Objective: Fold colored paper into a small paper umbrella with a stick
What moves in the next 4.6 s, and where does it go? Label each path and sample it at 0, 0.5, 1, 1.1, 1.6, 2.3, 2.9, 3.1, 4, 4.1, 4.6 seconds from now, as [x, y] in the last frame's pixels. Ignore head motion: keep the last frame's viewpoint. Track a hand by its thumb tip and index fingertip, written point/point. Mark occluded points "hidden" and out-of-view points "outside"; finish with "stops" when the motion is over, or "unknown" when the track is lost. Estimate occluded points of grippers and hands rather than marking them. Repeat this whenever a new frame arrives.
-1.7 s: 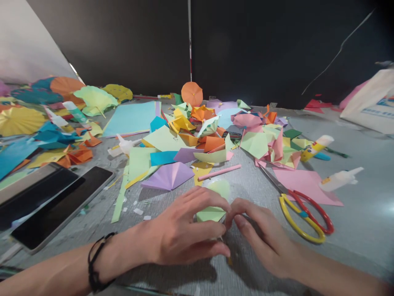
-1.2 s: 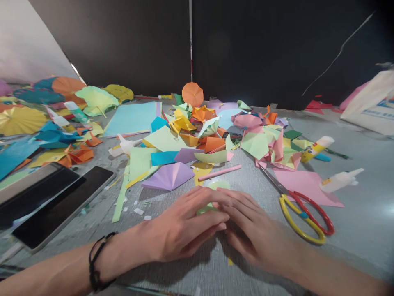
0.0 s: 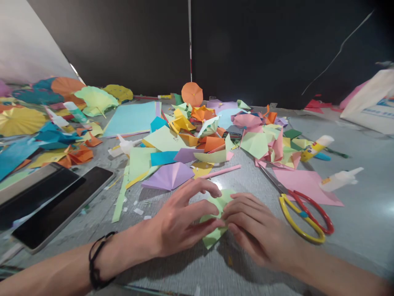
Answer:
light green pleated paper circle: [217, 216] [217, 214] [218, 213] [218, 212] [218, 214] [216, 212] [219, 211] [220, 212] [219, 215] [219, 215] [221, 209]
left hand: [217, 219]/[216, 219] [217, 219]/[220, 227] [227, 236]/[215, 230] [225, 232]/[216, 230] [223, 230]/[211, 232] [219, 215]/[214, 215] [218, 216]/[210, 219] [220, 220]/[211, 222] [208, 214]/[230, 214] [212, 217]/[228, 219] [222, 229]/[218, 229]
right hand: [232, 226]/[224, 231] [233, 226]/[224, 231] [232, 227]/[225, 232] [233, 226]/[224, 232] [230, 226]/[223, 229] [228, 219]/[220, 218] [239, 228]/[240, 240] [237, 229]/[238, 242] [239, 228]/[236, 241] [239, 228]/[234, 238] [234, 229]/[226, 231]

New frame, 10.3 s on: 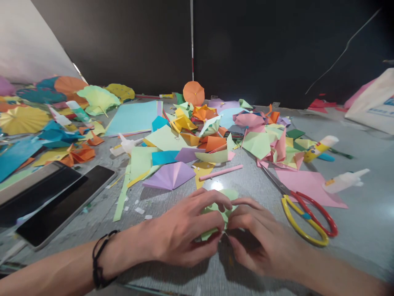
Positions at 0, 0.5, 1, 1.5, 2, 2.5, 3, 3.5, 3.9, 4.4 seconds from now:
light green pleated paper circle: [222, 214] [220, 213] [221, 214] [221, 212] [222, 209] [222, 212] [222, 213] [222, 213] [224, 213] [224, 205]
left hand: [219, 236]/[226, 236] [220, 240]/[225, 244] [209, 210]/[220, 210] [218, 225]/[220, 229] [225, 236]/[226, 233] [226, 239]/[224, 236] [220, 232]/[225, 234] [228, 243]/[224, 238] [221, 227]/[226, 230] [226, 233]/[227, 226]
right hand: [234, 234]/[229, 233] [232, 235]/[227, 242] [238, 230]/[234, 232] [235, 226]/[227, 230] [237, 230]/[228, 234] [235, 234]/[228, 239] [236, 232]/[226, 236] [234, 239]/[226, 242] [243, 234]/[246, 247] [233, 227]/[229, 231]

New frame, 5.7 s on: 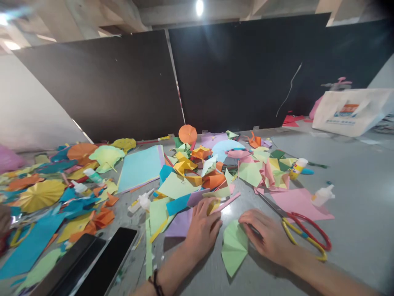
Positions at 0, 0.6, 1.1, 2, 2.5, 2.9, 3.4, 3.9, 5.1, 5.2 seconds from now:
light green pleated paper circle: [235, 246] [235, 246] [235, 246] [241, 252] [236, 225] [236, 223] [242, 234] [244, 236] stops
left hand: [220, 220]/[224, 220] [212, 214]/[209, 223] [217, 218]/[222, 219] [214, 217]/[217, 220] [215, 221]/[210, 231] [212, 228]/[205, 234] [218, 231]/[215, 236] [223, 243]/[211, 252] [224, 249]/[216, 260] [224, 248]/[213, 261]
right hand: [246, 225]/[240, 228] [258, 213]/[253, 214] [243, 238]/[235, 225] [248, 239]/[240, 224] [253, 225]/[253, 229] [256, 244]/[253, 241] [251, 251]/[239, 234] [249, 246]/[241, 239] stops

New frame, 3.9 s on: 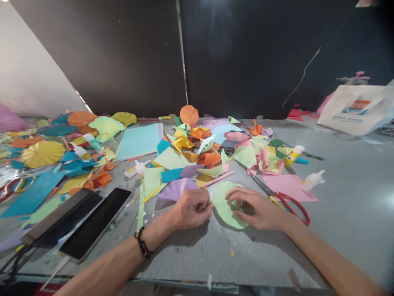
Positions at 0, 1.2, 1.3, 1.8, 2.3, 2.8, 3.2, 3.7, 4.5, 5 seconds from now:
left hand: [210, 206]/[198, 211] [210, 210]/[201, 218] [210, 210]/[199, 218] [210, 213]/[201, 222] [210, 215]/[213, 219] [210, 216]/[213, 221] [215, 210]/[212, 220] [201, 225]/[193, 241] [196, 238]/[185, 242] [199, 239]/[187, 228]

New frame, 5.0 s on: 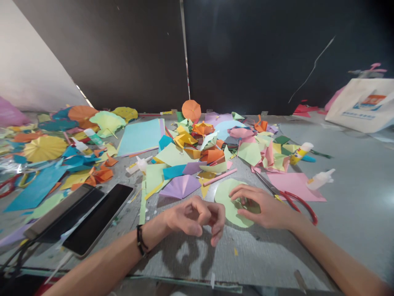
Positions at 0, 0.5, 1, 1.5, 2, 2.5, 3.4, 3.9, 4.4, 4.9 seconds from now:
left hand: [203, 241]/[190, 227] [207, 233]/[192, 226] [210, 237]/[193, 229] [211, 236]/[199, 237] [210, 237]/[201, 237] [210, 254]/[199, 238] [217, 243]/[197, 232] [219, 242]/[192, 231] [221, 245]/[193, 228] [220, 246]/[193, 228]

